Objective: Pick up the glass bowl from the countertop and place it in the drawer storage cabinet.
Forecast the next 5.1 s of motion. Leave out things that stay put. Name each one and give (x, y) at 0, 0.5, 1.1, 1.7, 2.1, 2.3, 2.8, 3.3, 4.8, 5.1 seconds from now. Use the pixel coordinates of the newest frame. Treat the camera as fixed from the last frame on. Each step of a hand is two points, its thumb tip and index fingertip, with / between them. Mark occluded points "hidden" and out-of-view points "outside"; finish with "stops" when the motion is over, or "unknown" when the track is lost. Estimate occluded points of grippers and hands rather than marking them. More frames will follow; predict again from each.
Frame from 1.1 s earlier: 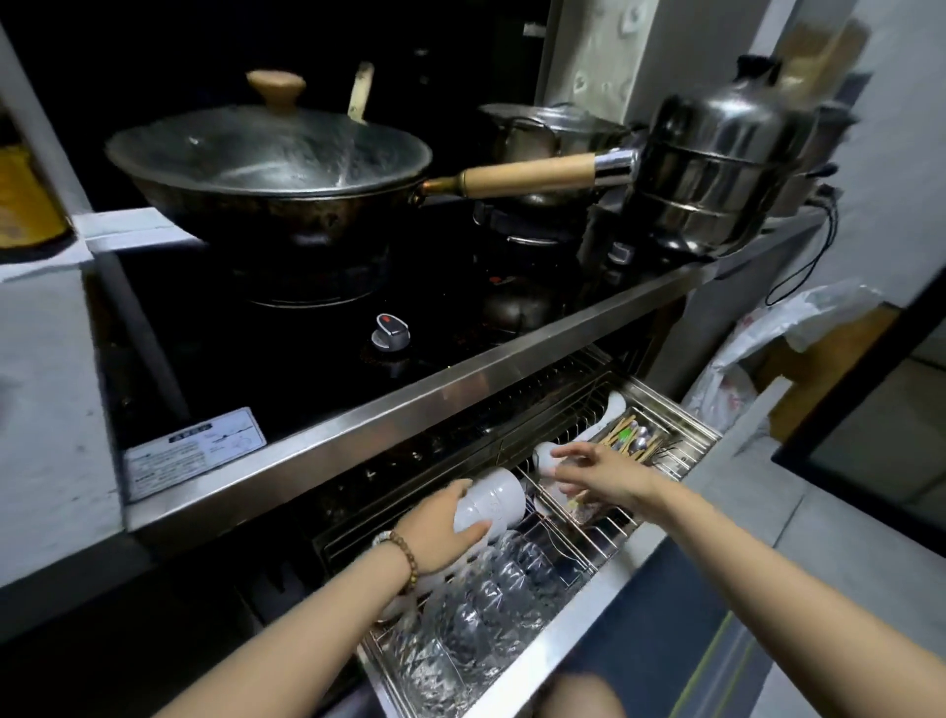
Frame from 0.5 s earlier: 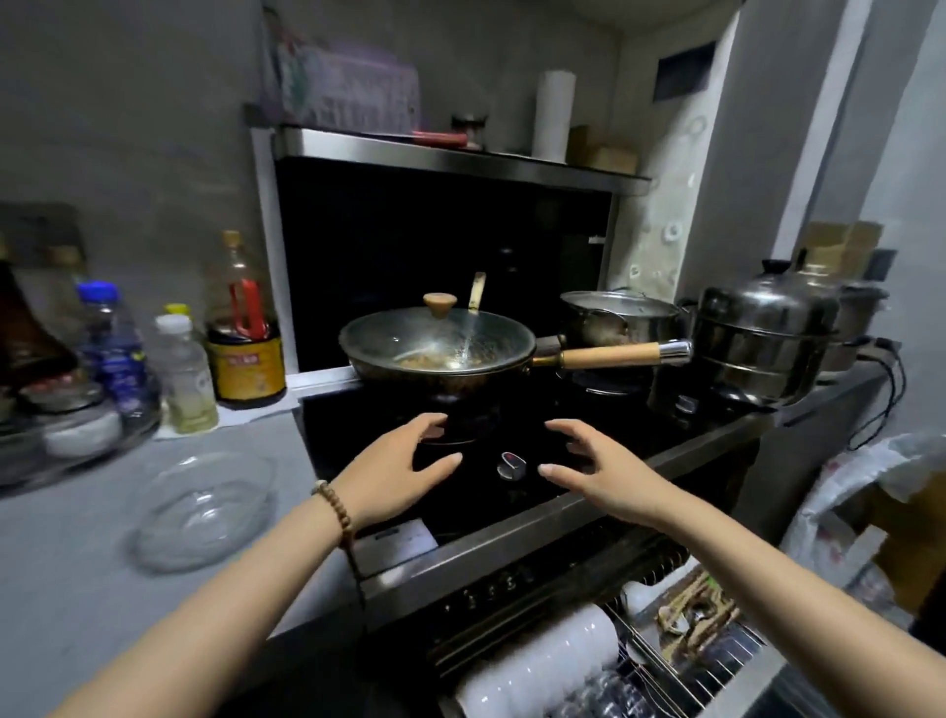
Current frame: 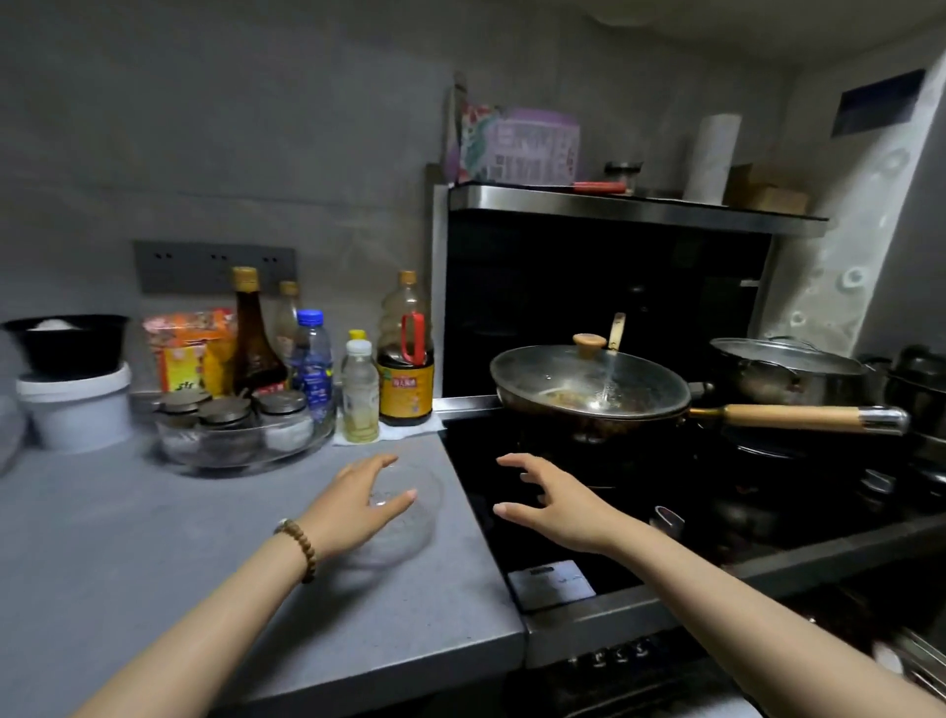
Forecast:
clear glass bowl: (390, 515) (383, 512) (389, 511) (626, 503) (826, 625) (873, 693) outside outside outside outside
left hand: (414, 490)/(397, 450) (367, 505)/(354, 488) (376, 481)/(360, 469) (638, 482)/(584, 441) (854, 610)/(769, 560) (884, 653)/(799, 611) outside/(755, 701) outside outside/(778, 686) (822, 701)/(816, 636)
right hand: (494, 504)/(497, 453) (396, 545)/(396, 519) (400, 523)/(399, 519) (670, 496)/(644, 504) (878, 633)/(843, 629) (902, 679)/(867, 671) outside outside outside outside

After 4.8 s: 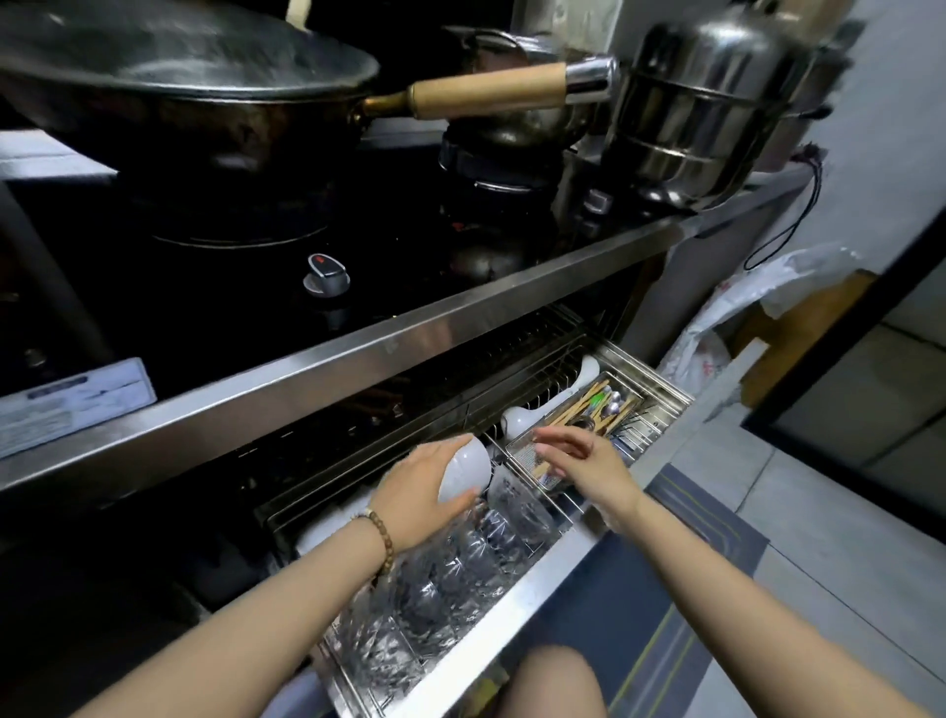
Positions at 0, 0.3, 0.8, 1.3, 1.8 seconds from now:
steel dish rack drawer: (495, 515) (495, 515) (487, 520) (452, 485) (431, 442)
left hand: (484, 484)/(472, 426) (473, 443)/(480, 374) (386, 403)/(381, 312) stops
right hand: (535, 452)/(532, 435) (535, 506)/(576, 452) (494, 521)/(582, 464) (453, 458)/(510, 409) (419, 407)/(474, 365)

